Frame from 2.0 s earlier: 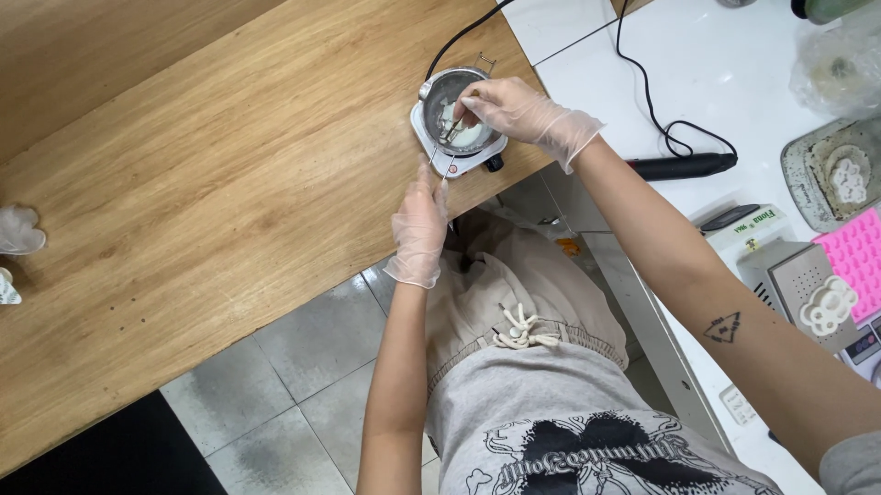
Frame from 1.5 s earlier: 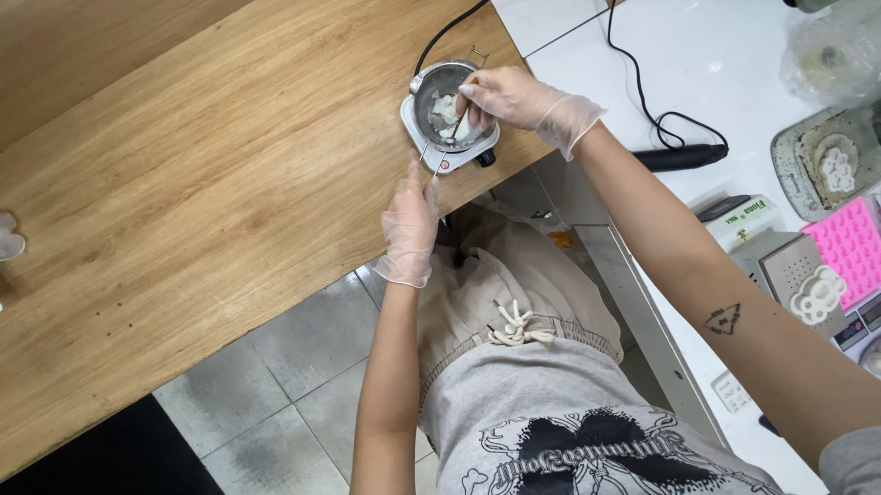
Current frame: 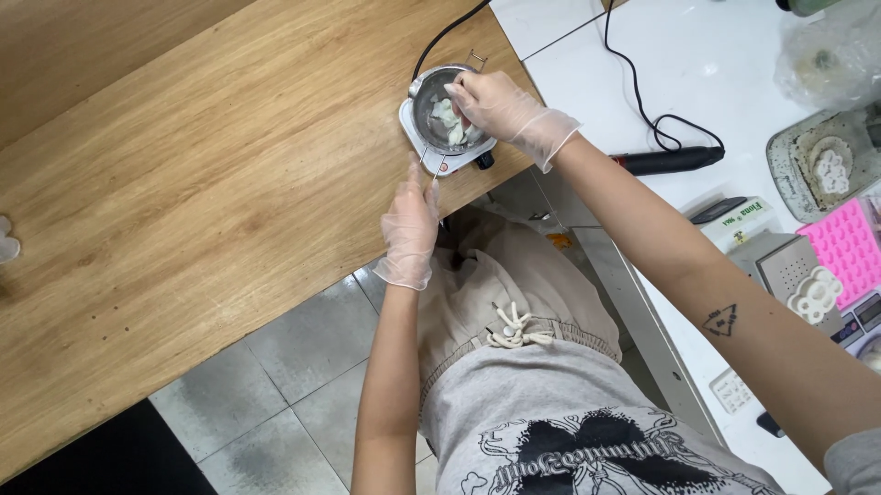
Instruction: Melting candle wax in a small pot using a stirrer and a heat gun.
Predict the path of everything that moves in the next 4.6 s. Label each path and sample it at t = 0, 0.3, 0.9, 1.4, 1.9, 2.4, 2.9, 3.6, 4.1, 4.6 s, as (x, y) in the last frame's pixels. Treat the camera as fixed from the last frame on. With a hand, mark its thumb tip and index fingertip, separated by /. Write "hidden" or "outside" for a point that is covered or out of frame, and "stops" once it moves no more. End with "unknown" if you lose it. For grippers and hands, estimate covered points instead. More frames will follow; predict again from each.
right hand: (451, 87)/(460, 115) (463, 95)/(467, 118) (457, 64)/(463, 102) (466, 87)/(469, 106) (459, 86)/(468, 111) (440, 73)/(448, 92) (473, 67)/(474, 88) (463, 68)/(469, 94) (467, 75)/(472, 101) (471, 61)/(474, 94)

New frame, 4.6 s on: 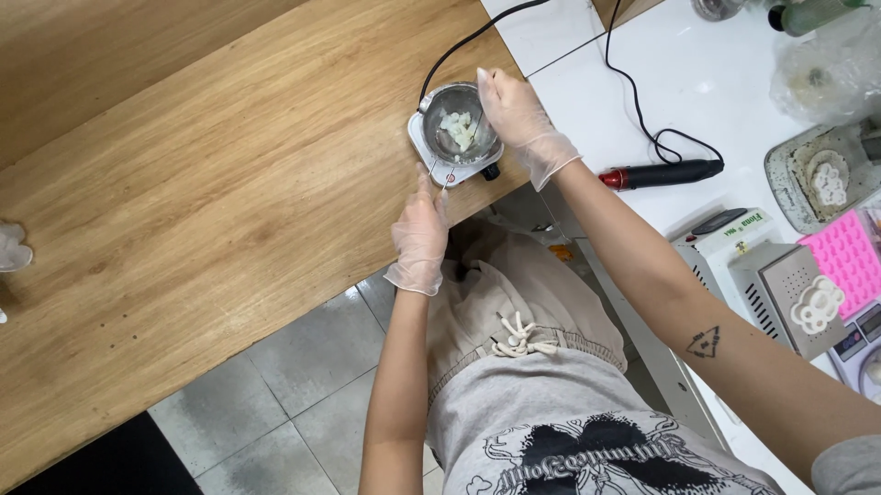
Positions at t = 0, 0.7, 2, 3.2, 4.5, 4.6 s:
thin gold stirring spoon: (479, 122) (486, 123) (479, 130) (477, 127) (497, 120) (497, 120)
left hand: (441, 196)/(416, 164) (440, 199)/(414, 167) (439, 196)/(416, 164) (438, 195)/(414, 166) (472, 177)/(455, 147) (469, 170)/(453, 148)
right hand: (480, 73)/(483, 105) (490, 93)/(499, 109) (490, 101)/(484, 120) (490, 92)/(489, 108) (483, 165)/(480, 173) (466, 184)/(463, 161)

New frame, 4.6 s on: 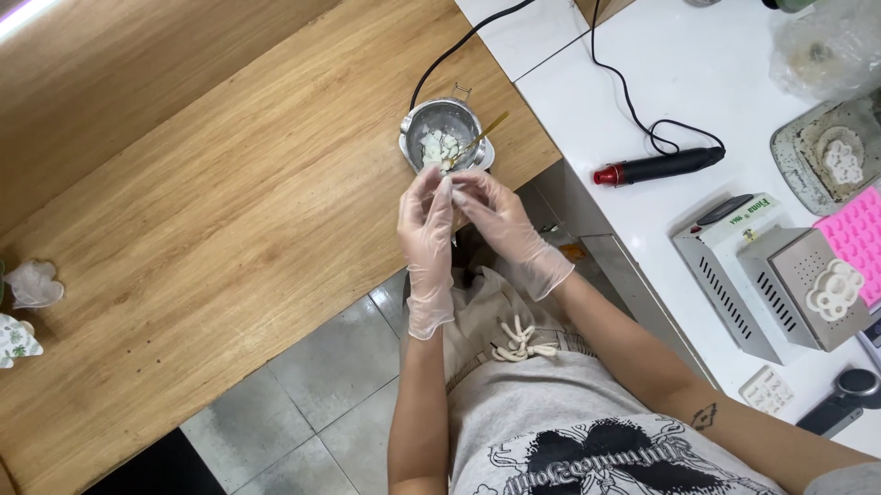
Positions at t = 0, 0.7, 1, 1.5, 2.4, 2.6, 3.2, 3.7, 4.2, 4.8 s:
left hand: (451, 185)/(435, 165) (406, 193)/(422, 192) (404, 194)/(419, 197) (408, 192)/(430, 196) (413, 193)/(423, 204) (413, 194)/(426, 210) (413, 203)/(421, 219) (421, 200)/(431, 207) (429, 202)/(435, 212) (428, 206)/(439, 229)
right hand: (452, 198)/(448, 176) (438, 251)/(411, 206) (438, 256)/(410, 208) (475, 185)/(433, 189) (471, 195)/(426, 196) (473, 193)/(424, 196) (482, 184)/(434, 186) (435, 263)/(423, 204) (432, 276)/(422, 211) (444, 266)/(430, 209)

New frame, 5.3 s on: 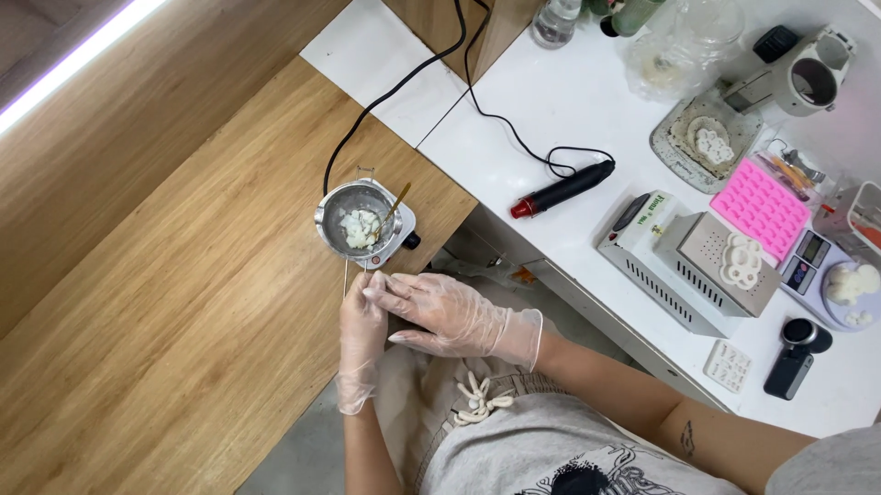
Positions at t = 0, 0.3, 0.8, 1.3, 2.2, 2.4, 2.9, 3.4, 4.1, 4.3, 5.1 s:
thin gold stirring spoon: (392, 210) (392, 210) (392, 210) (392, 210) (392, 210) (392, 210) (392, 210) (392, 210) (365, 202) (349, 187) (364, 218)
left hand: (380, 277)/(388, 294) (354, 265)/(369, 282) (383, 267)/(397, 279) (376, 271)/(390, 275) (377, 273)/(389, 295) (348, 273)/(370, 293) (335, 279)/(346, 253) (282, 306)/(249, 297) (362, 284)/(333, 256) (356, 285)/(332, 258) (355, 277)/(329, 251)
right hand: (391, 338)/(366, 290) (390, 315)/(366, 269) (384, 277)/(374, 228) (381, 280)/(366, 244) (386, 283)/(368, 271) (384, 284)/(367, 272) (401, 253)/(389, 245) (453, 210)/(424, 211) (375, 177)/(369, 188) (360, 177)/(356, 182) (371, 212)/(373, 217)

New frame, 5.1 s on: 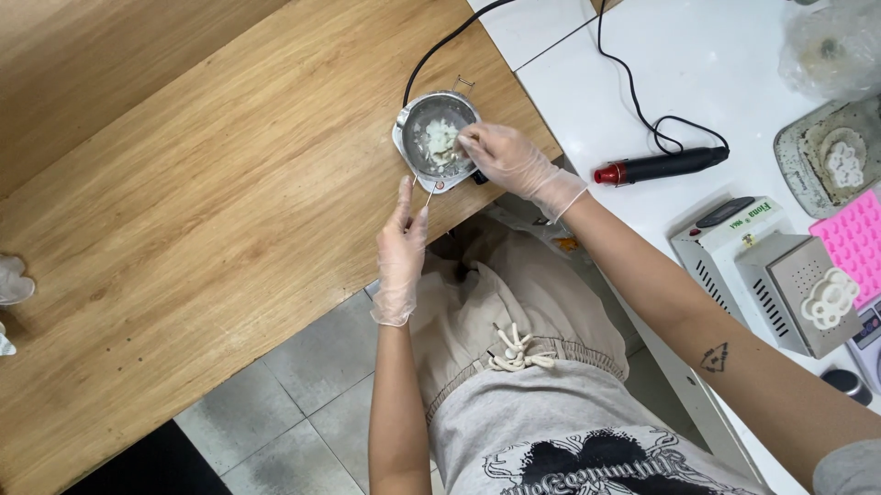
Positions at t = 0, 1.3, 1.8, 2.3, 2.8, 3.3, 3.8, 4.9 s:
thin gold stirring spoon: (456, 146) (447, 135) (455, 134) (472, 124) (504, 143) stops
black heat gun with red nozzle: (662, 166) (662, 166) (662, 166) (662, 166) (662, 166) (655, 168) (685, 185) (729, 219)
left hand: (423, 206)/(404, 172) (425, 208)/(405, 174) (424, 207)/(404, 172) (428, 206)/(407, 171) (430, 215)/(393, 181) (418, 246)/(398, 217) (603, 268)/(583, 211) (663, 266)/(642, 182)
right hand: (461, 141)/(461, 147) (462, 134)/(459, 135) (474, 127)/(469, 133) (490, 114)/(487, 125) (573, 133)/(566, 133) (646, 153)/(662, 177) (661, 197)/(653, 164) (668, 201)/(672, 199)

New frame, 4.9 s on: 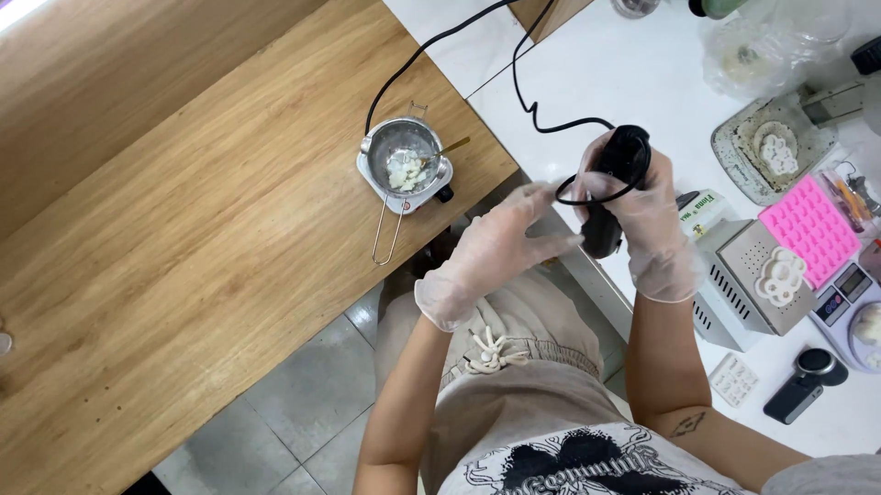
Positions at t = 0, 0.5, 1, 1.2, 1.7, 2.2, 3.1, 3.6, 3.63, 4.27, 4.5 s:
black heat gun with red nozzle: (613, 190) (586, 142) (474, 116) (473, 120) (463, 132) (467, 131) (454, 125) stops
left hand: (582, 245)/(560, 172) (562, 66)/(574, 76) (719, 183)/(716, 145) (665, 199)/(644, 189) (564, 284)/(552, 232) (391, 245)/(353, 218) (404, 235)/(383, 202) (397, 231)/(380, 198) stops
right hand: (577, 185)/(584, 183) (552, 119)/(568, 97) (478, 102)/(492, 90) (471, 104)/(487, 97) (469, 115)/(490, 118) (476, 115)/(491, 115) (451, 112)/(472, 108) stops

